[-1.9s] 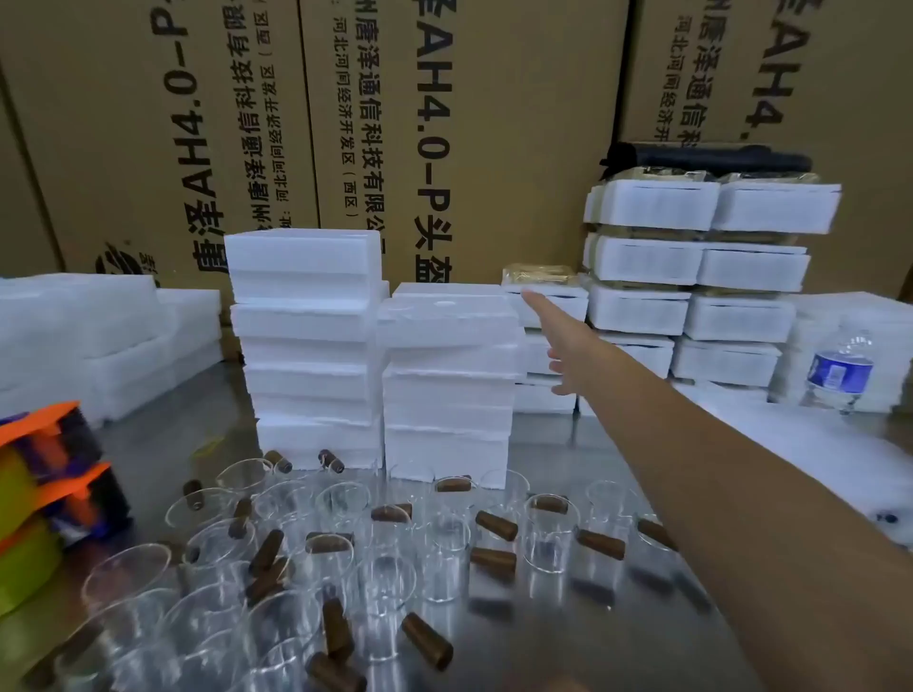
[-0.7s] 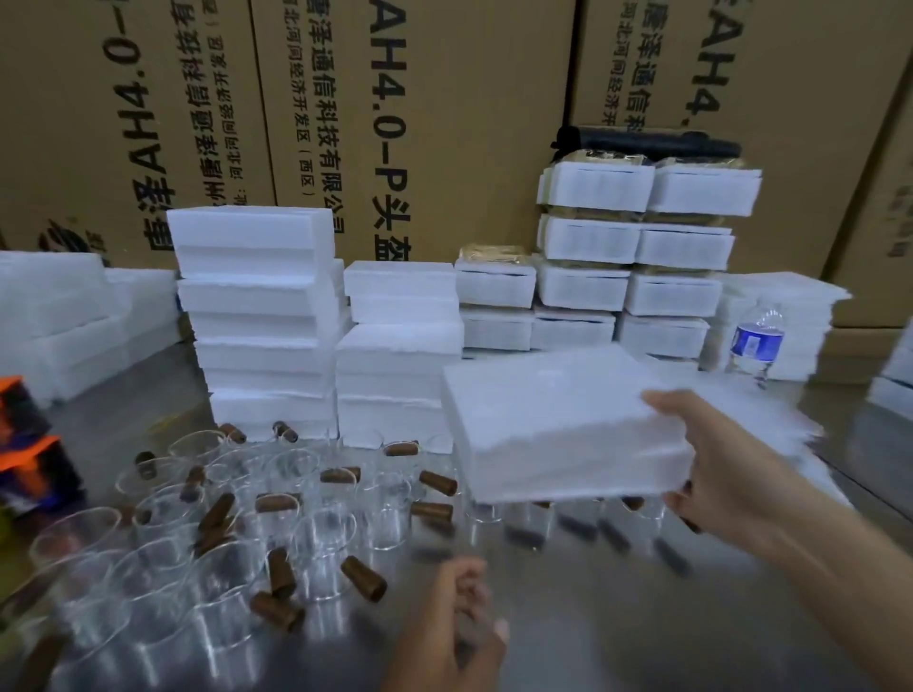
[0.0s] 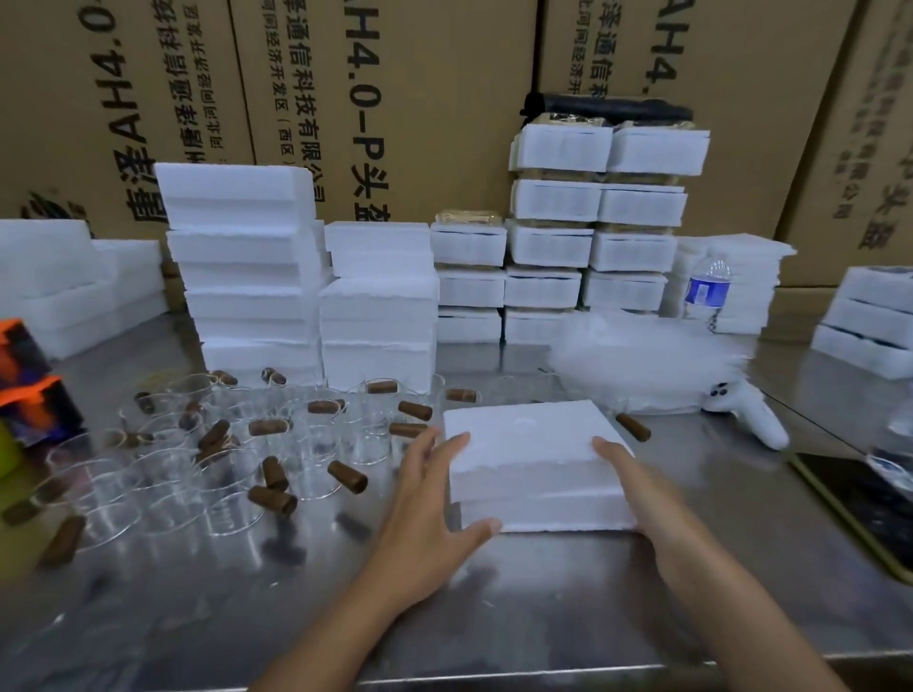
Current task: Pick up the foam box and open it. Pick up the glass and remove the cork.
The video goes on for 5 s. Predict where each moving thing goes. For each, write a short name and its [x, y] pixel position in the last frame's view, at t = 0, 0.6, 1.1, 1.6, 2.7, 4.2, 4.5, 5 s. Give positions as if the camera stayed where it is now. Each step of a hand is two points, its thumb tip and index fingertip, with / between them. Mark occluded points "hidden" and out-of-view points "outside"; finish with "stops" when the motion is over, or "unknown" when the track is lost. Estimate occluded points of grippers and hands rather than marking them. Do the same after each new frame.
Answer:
white foam box lid: [535, 445] [540, 417] [439, 388] [473, 407] [446, 490] [447, 481] stops
white foam box base: [545, 507] [554, 499] [593, 480] [646, 489] stops
glass cup with wooden handle: hidden hidden hidden hidden [462, 416] [505, 376] [496, 371] [488, 392]
left hand: [503, 518]/[478, 433] [500, 473]/[464, 426] [416, 453]/[428, 465] [450, 470]/[480, 466] [435, 517]/[432, 499] [418, 489]/[429, 481] [420, 482]/[424, 460] [519, 379]/[500, 357]
right hand: [592, 433]/[594, 458] [589, 468]/[615, 446] [638, 476]/[663, 460] [518, 444]/[529, 423] [483, 427]/[488, 420] [549, 378]/[544, 391] [555, 385]/[547, 411] [549, 387]/[542, 402]

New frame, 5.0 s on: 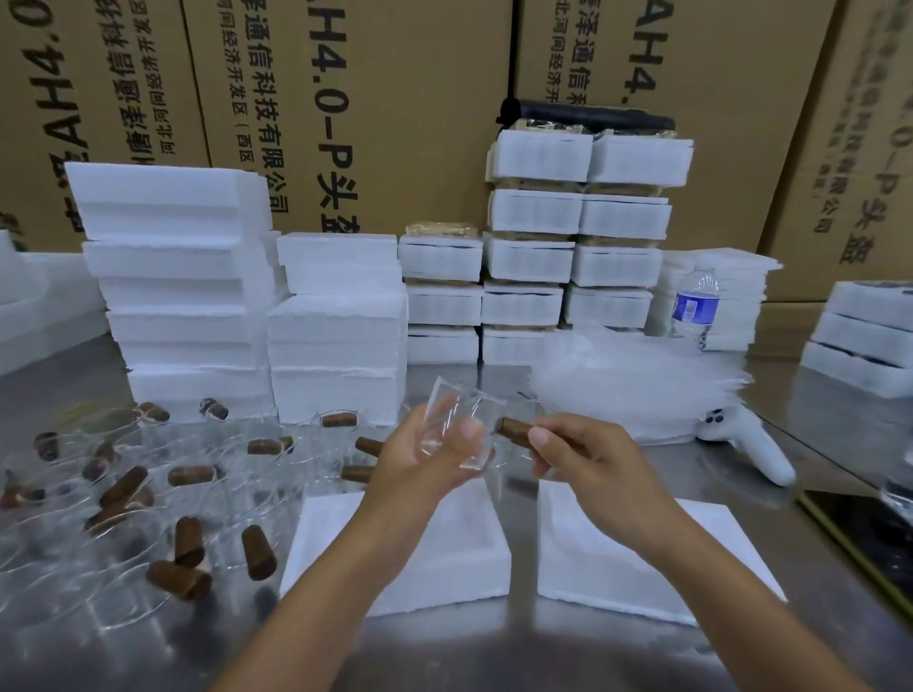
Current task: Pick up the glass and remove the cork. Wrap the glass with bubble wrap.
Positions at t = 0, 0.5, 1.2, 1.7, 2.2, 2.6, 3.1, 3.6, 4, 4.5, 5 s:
glass cup with wooden handle: [459, 425] [407, 429] [398, 413] [344, 397] [388, 419] [506, 337] [519, 361] [488, 382] [459, 417] [471, 424] [476, 386]
bubble wrap pouch: hidden [626, 376] [551, 346] [432, 444] [427, 459] [419, 454] [406, 464] [433, 416] [430, 408] [450, 422] [465, 397]
left hand: [488, 423]/[468, 390] [415, 434]/[411, 409] [416, 411]/[413, 386] [345, 388]/[351, 364] [417, 429]/[378, 384] [507, 468]/[477, 400] [467, 453]/[461, 465] [400, 396]/[417, 408] [465, 414]/[470, 416] [465, 405]/[468, 417] [532, 459]/[534, 438]
right hand: [527, 426]/[518, 445] [625, 361]/[619, 346] [552, 356]/[552, 355] [365, 472]/[364, 448] [436, 433]/[420, 428] [525, 379]/[515, 370] [530, 392]/[519, 416] [520, 406]/[508, 423] [495, 430]/[483, 431] [497, 437]/[510, 478] [484, 456]/[469, 429]

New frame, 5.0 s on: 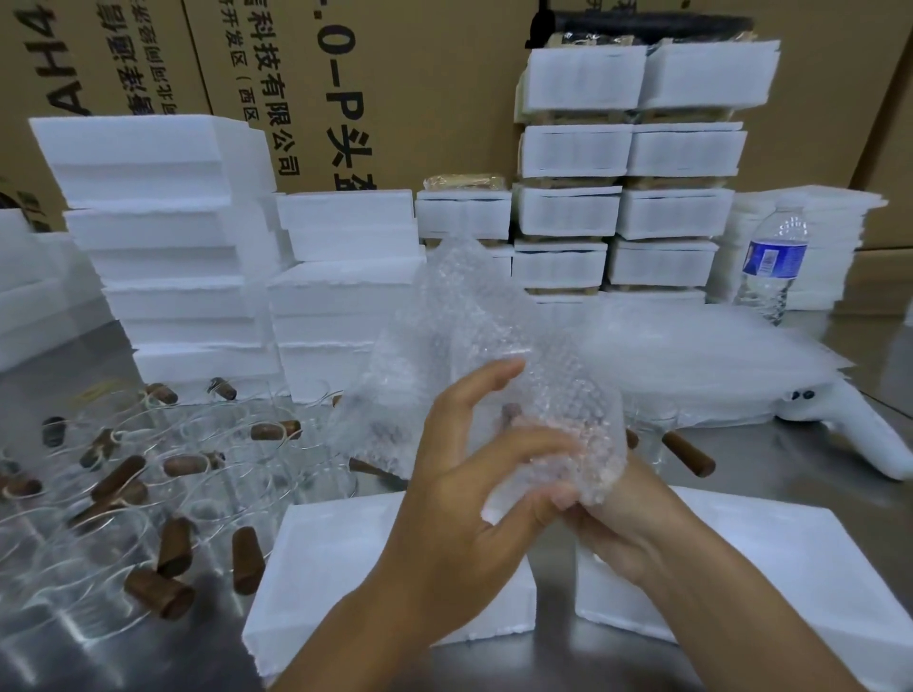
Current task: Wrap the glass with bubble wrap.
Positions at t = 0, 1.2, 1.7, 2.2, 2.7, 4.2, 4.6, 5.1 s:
glass cup with wooden handle: [499, 364] [512, 400] [447, 408] [409, 400] [394, 407] [457, 449] [451, 436] [457, 440]
bubble wrap pouch: [485, 378] [537, 421] [506, 414] [454, 369] [462, 329] [492, 393] [449, 402] [469, 415]
left hand: [574, 464]/[577, 434] [474, 449]/[460, 429] [445, 400]/[472, 381] [415, 377]/[433, 358] [384, 384]/[438, 355] [506, 452]/[491, 401] [505, 456]/[468, 384] [517, 458]/[491, 401]
right hand: [509, 456]/[492, 418] [543, 453]/[576, 489] [552, 386]/[534, 397] [535, 382]/[529, 393] [538, 145]/[538, 170] [556, 364]/[542, 383] [520, 393]/[471, 412] [490, 399]/[503, 391]

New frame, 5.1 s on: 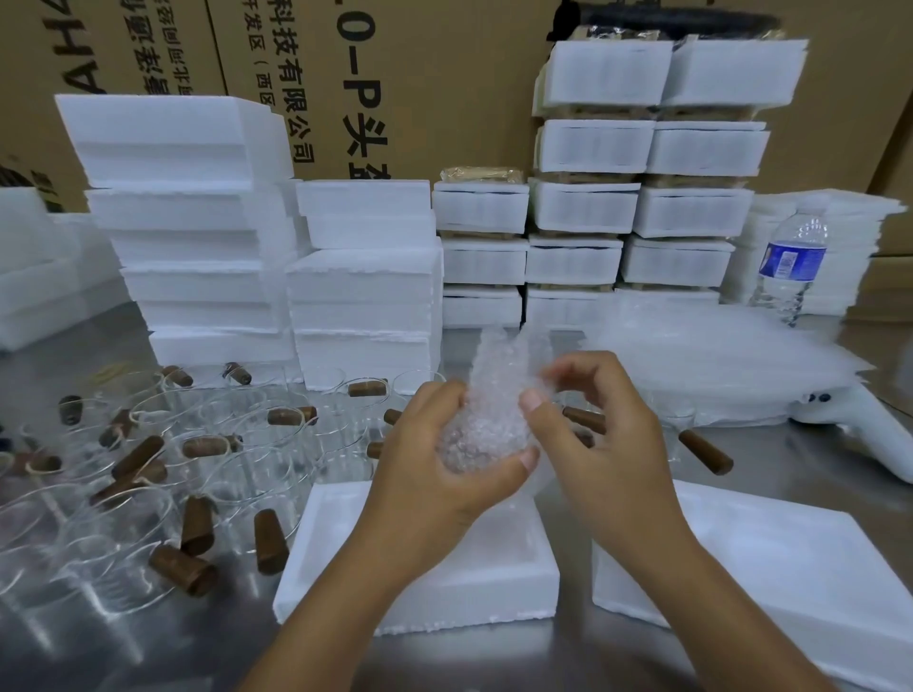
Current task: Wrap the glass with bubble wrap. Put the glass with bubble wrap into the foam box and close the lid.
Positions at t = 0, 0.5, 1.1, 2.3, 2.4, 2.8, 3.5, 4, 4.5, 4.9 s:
white foam box base: [749, 571] [749, 571] [749, 571] [725, 565] [669, 544] [668, 544] [652, 550] stops
glass cup with wooden handle: [485, 428] [476, 421] [471, 418] [572, 368] [576, 372] [623, 458] [607, 490] [608, 494] [621, 500] [610, 494]
bubble wrap pouch: [496, 404] [484, 409] [487, 413] [573, 364] [576, 368] [626, 456] [612, 489] [613, 493] [623, 498] [617, 491]
left hand: [547, 448]/[518, 391] [547, 456]/[488, 353] [528, 431]/[477, 409] [614, 586]/[642, 569] [594, 597]/[617, 578] [617, 578]/[606, 566] [648, 578]/[621, 501] [632, 544]/[619, 502] [652, 568]/[657, 458] [549, 596]/[534, 523]
right hand: [519, 388]/[532, 381] [506, 418]/[488, 406] [565, 378]/[531, 366] [648, 347]/[640, 354] [654, 351]/[643, 359] [681, 420]/[677, 426] [656, 467]/[653, 472] [649, 473]/[658, 486] [653, 483]/[670, 481] [700, 443]/[710, 440]

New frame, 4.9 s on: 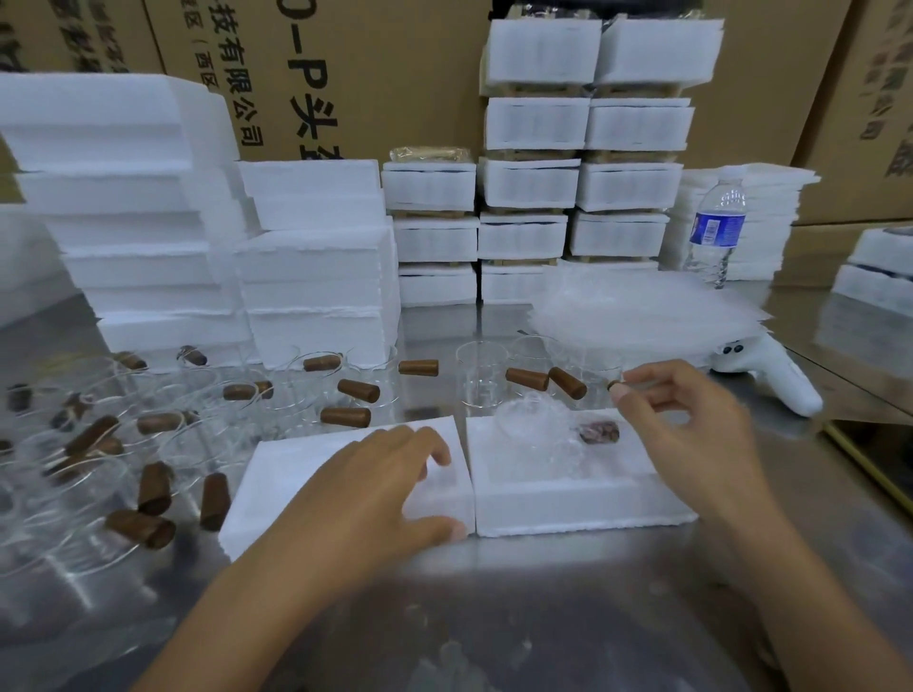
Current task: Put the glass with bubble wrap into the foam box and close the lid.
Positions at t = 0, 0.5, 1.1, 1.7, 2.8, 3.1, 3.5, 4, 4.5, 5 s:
white foam box lid: [349, 488] [429, 343] [610, 329] [594, 402] [560, 423] [547, 429] [548, 438] [545, 436] [534, 435] [523, 436]
white foam box base: [578, 474] [578, 474] [578, 474] [578, 474] [578, 474] [548, 508] [548, 512] [546, 511] [540, 511] [532, 512]
left hand: [479, 521]/[464, 459] [425, 376]/[452, 314] [543, 380]/[511, 329] [523, 481]/[477, 352] [490, 497]/[475, 367] [435, 411]/[435, 423] [451, 413]/[471, 397] [440, 419]/[463, 388] [445, 431]/[478, 431] [445, 426]/[434, 411]
right hand: [612, 385]/[621, 382] [630, 380]/[635, 381] [725, 331]/[677, 318] [673, 359]/[651, 366] [643, 380]/[629, 390] [625, 385]/[602, 386] [625, 394]/[605, 375] [621, 393]/[604, 378] [612, 393]/[585, 414] [602, 408]/[571, 414]

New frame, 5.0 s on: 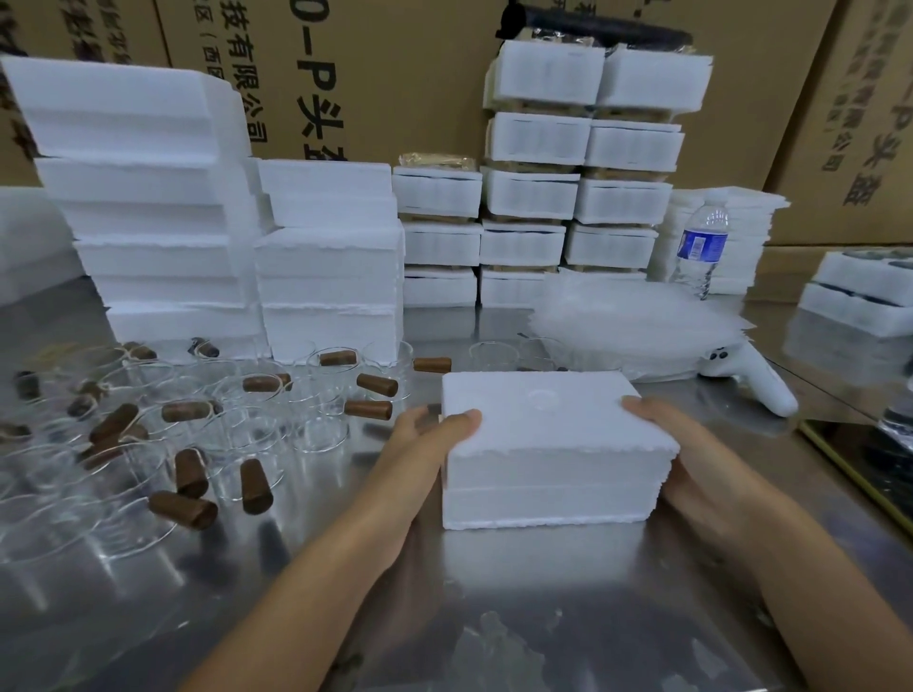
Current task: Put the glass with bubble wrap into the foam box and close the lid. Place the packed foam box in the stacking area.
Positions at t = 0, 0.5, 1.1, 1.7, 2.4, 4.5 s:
white foam box lid: [553, 425] [542, 420] [560, 244] hidden hidden hidden
white foam box base: [549, 499] [539, 498] [545, 310] hidden hidden hidden
left hand: [481, 416]/[458, 405] [472, 413]/[455, 391] [437, 400]/[461, 393] unknown
right hand: [618, 403]/[586, 409] [619, 406]/[575, 410] [632, 250]/[612, 264] unknown

